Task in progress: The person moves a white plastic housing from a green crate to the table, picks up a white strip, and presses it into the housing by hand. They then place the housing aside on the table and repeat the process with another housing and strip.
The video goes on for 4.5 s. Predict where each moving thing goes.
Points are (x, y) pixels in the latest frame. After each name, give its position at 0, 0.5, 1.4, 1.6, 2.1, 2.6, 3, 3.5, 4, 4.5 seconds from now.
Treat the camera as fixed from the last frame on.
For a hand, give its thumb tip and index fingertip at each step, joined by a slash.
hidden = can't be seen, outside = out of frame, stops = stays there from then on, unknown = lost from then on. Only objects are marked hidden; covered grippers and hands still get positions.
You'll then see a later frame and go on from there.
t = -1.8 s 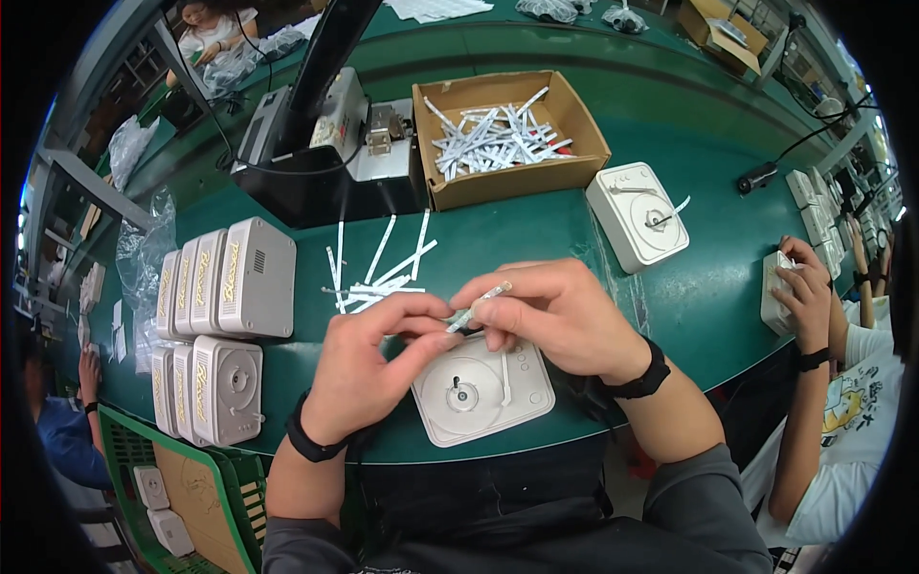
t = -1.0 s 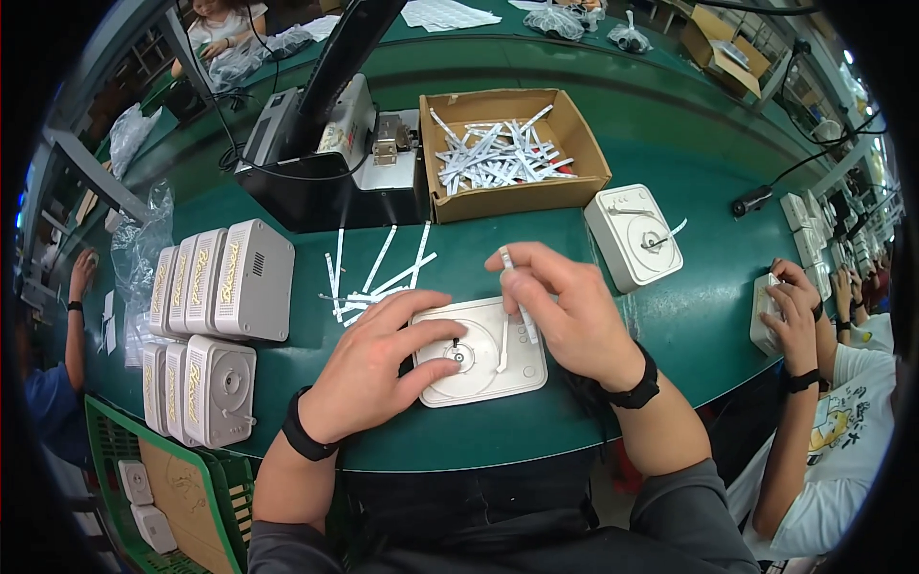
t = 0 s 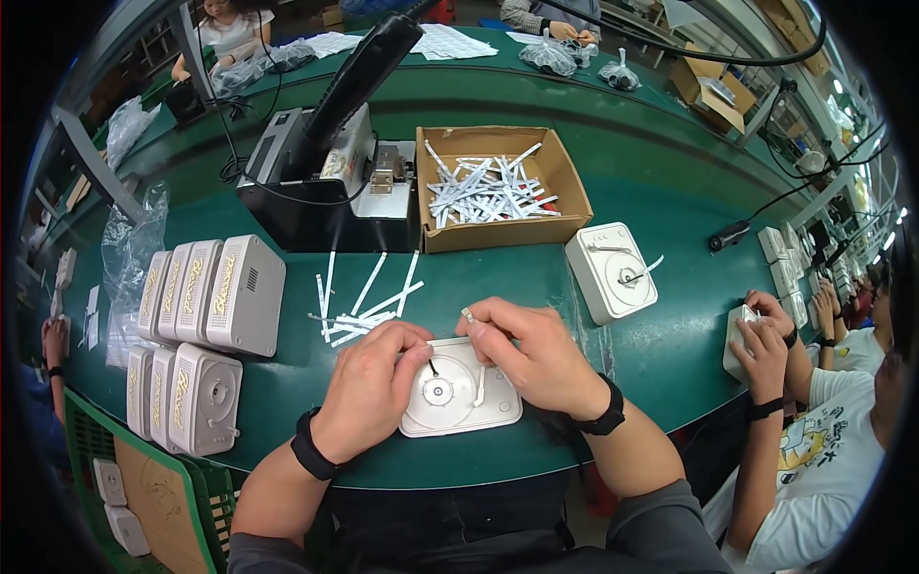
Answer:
white plastic housing: (459, 387) (451, 392) (451, 407) (436, 407) stops
thin white strip: (472, 321) (496, 303) (454, 341) (447, 344) (444, 361) (436, 357) (446, 357) (442, 366) stops
left hand: (424, 351)/(420, 351) (426, 394)/(421, 363) (437, 368)/(431, 368) (432, 359)/(421, 345) (432, 380)/(425, 364) (435, 373)/(429, 360) (434, 369)/(432, 362) unknown
right hand: (476, 328)/(464, 328) (490, 313)/(478, 310) (467, 354)/(462, 341) (463, 352)/(458, 338) (458, 363)/(449, 347) (452, 360)/(451, 351) (471, 356)/(469, 349) (472, 362)/(469, 357) (472, 364)/(469, 359) unknown

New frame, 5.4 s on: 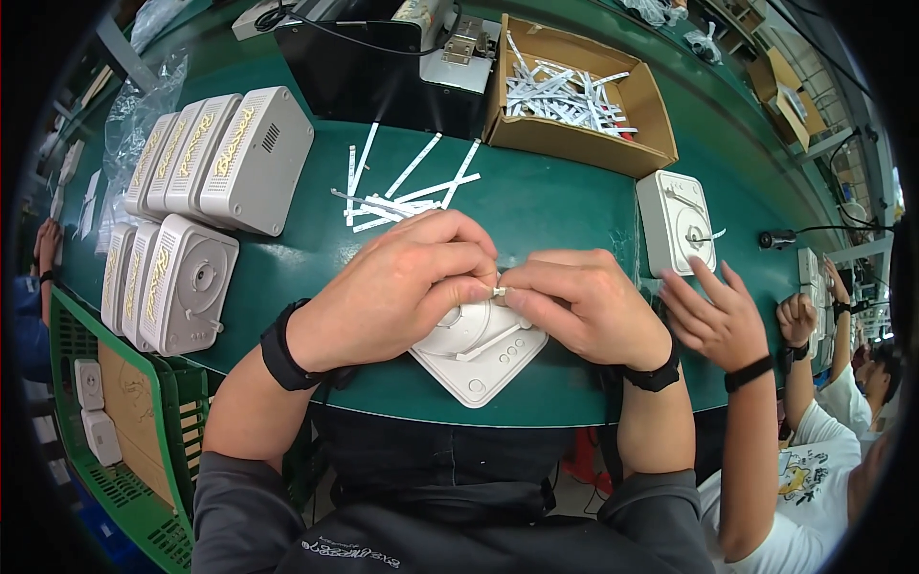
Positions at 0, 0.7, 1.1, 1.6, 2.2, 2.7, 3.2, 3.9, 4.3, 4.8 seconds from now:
white plastic housing: (477, 333) (476, 335) (479, 340) (476, 345) (452, 320) (724, 263) stops
white plastic housing: (257, 159) (257, 159) (257, 159) (257, 159) (257, 159) (257, 159) (273, 138) (285, 142) (284, 121) (379, 158)
thin white strip: (503, 291) (506, 298) (505, 300) (505, 314) (431, 227) (758, 285) stops
thin white strip: (461, 174) (461, 174) (461, 174) (461, 174) (461, 174) (461, 174) (461, 174) (449, 177) (433, 151) (483, 153)
left hand: (482, 292)/(478, 285) (477, 294)/(478, 289) (474, 297)/(475, 294) (470, 306)/(471, 300) (423, 192)/(414, 173) (443, 220)/(434, 197) (308, 174)/(280, 127) (295, 151)/(267, 105) (287, 141)/(262, 91) (373, 189)/(375, 115)
right hand: (511, 301)/(502, 286) (510, 308)/(505, 300) (506, 308)/(497, 298) (501, 317)/(493, 306) (462, 394)/(499, 297) (590, 275)/(628, 229) (458, 163)/(477, 168) (458, 153)/(465, 161) (449, 153)/(460, 161) (506, 165)/(506, 167)

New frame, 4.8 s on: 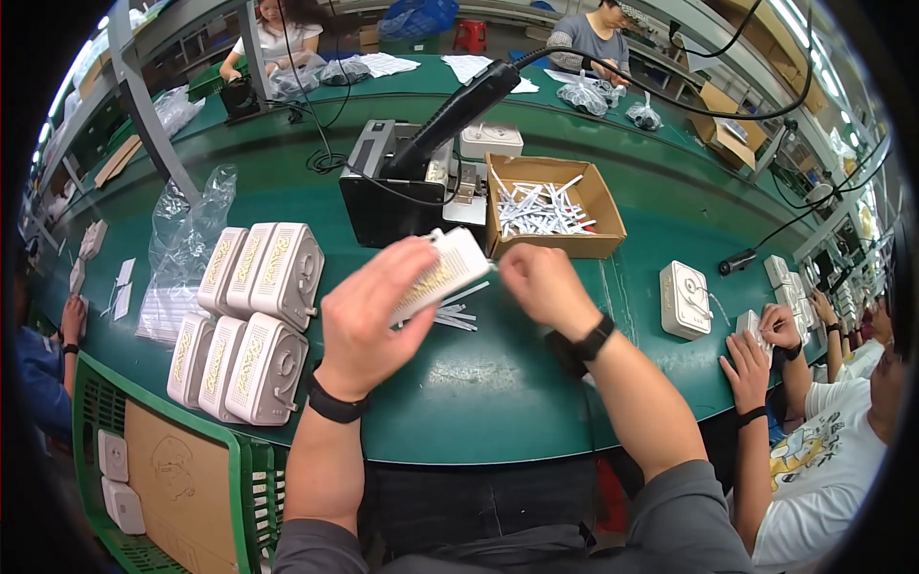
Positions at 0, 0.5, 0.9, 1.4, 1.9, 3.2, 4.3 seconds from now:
white plastic housing: (431, 276) (525, 356) (520, 362) (520, 362) (510, 378) (510, 375) (512, 386)
thin white strip: (492, 265) (563, 289) hidden hidden hidden (540, 327) (521, 353)
left hand: (427, 297)/(434, 249) (519, 401)/(552, 388) (490, 377)/(503, 347) (492, 367)/(503, 346) (488, 353)/(489, 345) (495, 356)/(493, 354) (505, 365)/(502, 365)
right hand: (506, 270)/(506, 272) (553, 293)/(562, 288) (547, 292)/(553, 285) (568, 303)/(565, 291) (538, 340)/(536, 327) (535, 348)/(529, 338) (531, 371)/(523, 362)

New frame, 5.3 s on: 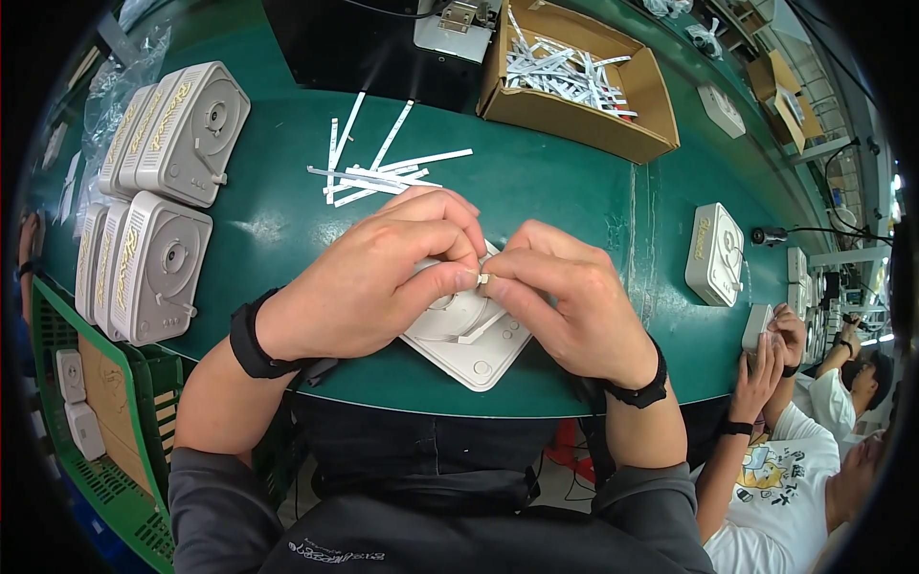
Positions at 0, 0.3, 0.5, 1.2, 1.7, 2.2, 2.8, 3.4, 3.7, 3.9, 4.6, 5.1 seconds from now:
white plastic housing: (471, 317) (471, 320) (467, 322) (455, 309) (543, 268) (675, 226) stops
white plastic housing: (162, 268) (162, 268) (162, 268) (162, 268) (162, 268) (162, 268) (161, 264) (169, 263) (196, 318) (359, 324) (437, 316) (437, 316)
thin white strip: (429, 158) (429, 158) (429, 158) (429, 158) (429, 158) (429, 158) (436, 165) (502, 197) (541, 216) (562, 203) (582, 175) (534, 180)
left hand: (466, 278)/(457, 279) (465, 278)/(456, 277) (461, 275)/(451, 276) (454, 257)/(445, 247) (422, 187)/(409, 180) (419, 218)/(405, 210) (199, 310)/(152, 289) (179, 292)/(137, 276) (185, 324)/(143, 295) (338, 301)/(328, 247) (383, 205)/(389, 174) (342, 194)/(351, 170)
right hand: (491, 291)/(484, 275) (495, 294)/(486, 278) (491, 292)/(484, 277) (488, 313)/(487, 251) (534, 329)/(590, 240) (545, 231)/(573, 183) (466, 163)/(467, 161) (504, 199)/(513, 197) (533, 212)/(521, 206) (543, 196)/(533, 194) (557, 197)/(549, 182) (534, 207)/(524, 168)

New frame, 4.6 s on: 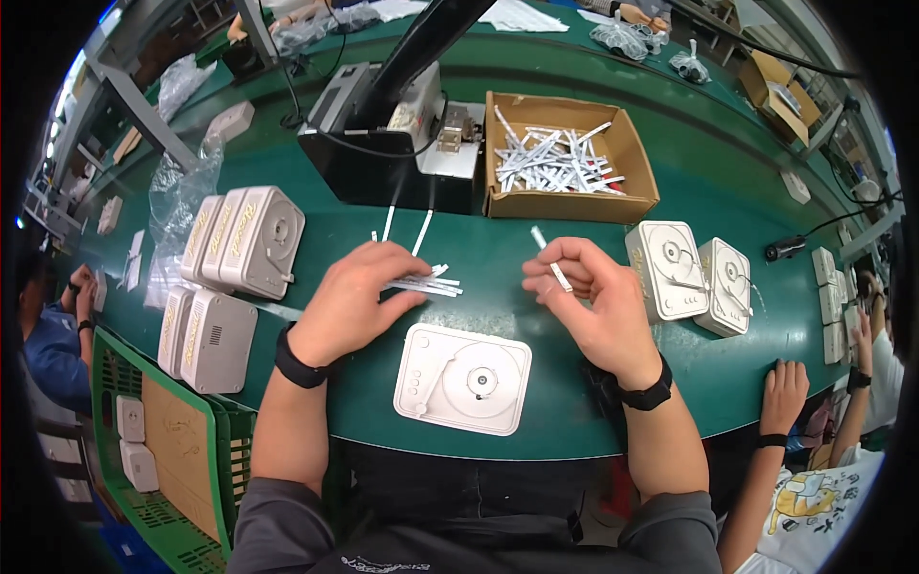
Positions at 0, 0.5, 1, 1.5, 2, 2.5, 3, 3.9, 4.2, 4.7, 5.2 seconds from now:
white plastic housing: (462, 379) (462, 379) (472, 381) (471, 361) (466, 357) (464, 350) (466, 350) (465, 353) (470, 352) (476, 356) (481, 347)
thin white strip: (551, 260) (514, 269) (518, 271) (524, 273) (522, 273) (536, 276) (557, 264) (473, 326) (488, 335) (498, 334) (487, 358)
left hand: (419, 297)/(421, 273) (387, 290)/(392, 271) (455, 426)/(481, 358) (469, 383)/(489, 346) (470, 384)/(481, 366) (471, 360)/(478, 351) (474, 366)/(475, 352) (471, 345)/(476, 322) (471, 346)/(477, 327) (484, 371)/(487, 358) (487, 357)/(485, 347)
right hand: (547, 276)/(541, 264) (532, 287)/(522, 256) (529, 287)/(523, 276) (533, 286)/(531, 284) (533, 294)/(529, 288) (530, 277)/(525, 282) (549, 260)/(537, 249) (502, 326)/(496, 312) (506, 332)/(499, 319) (520, 346)/(517, 336) (524, 358)/(520, 349)

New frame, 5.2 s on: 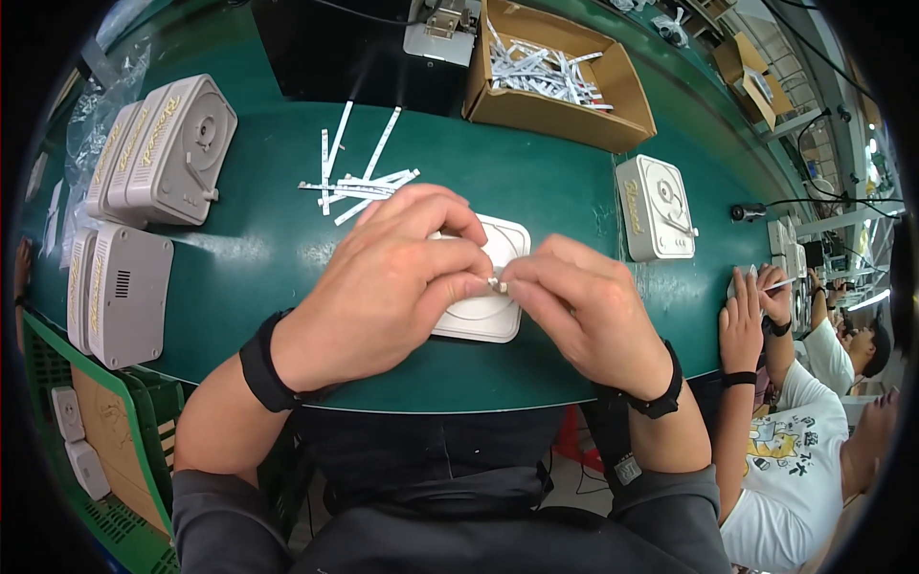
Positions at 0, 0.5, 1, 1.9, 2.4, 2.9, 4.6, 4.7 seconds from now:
white plastic housing: (459, 276) (461, 278) (459, 278) (469, 289) (464, 278) (466, 282) (678, 208) (678, 208)
thin white strip: (501, 286) (498, 285) (497, 288) (491, 294) (491, 294) (482, 298) (714, 267) (714, 267)
left hand: (472, 287)/(469, 275) (473, 291)/(467, 280) (474, 294)/(467, 286) (469, 299)/(462, 296) (470, 296)/(458, 292) (464, 301)/(453, 294) (284, 215)/(254, 191) (233, 198)/(202, 178)
right hand: (517, 288)/(513, 278) (518, 285)/(513, 272) (512, 298)/(504, 283) (504, 309)/(494, 297) (508, 309)/(499, 298) (493, 313)/(481, 300) (515, 234)/(529, 200) (508, 243)/(519, 209)

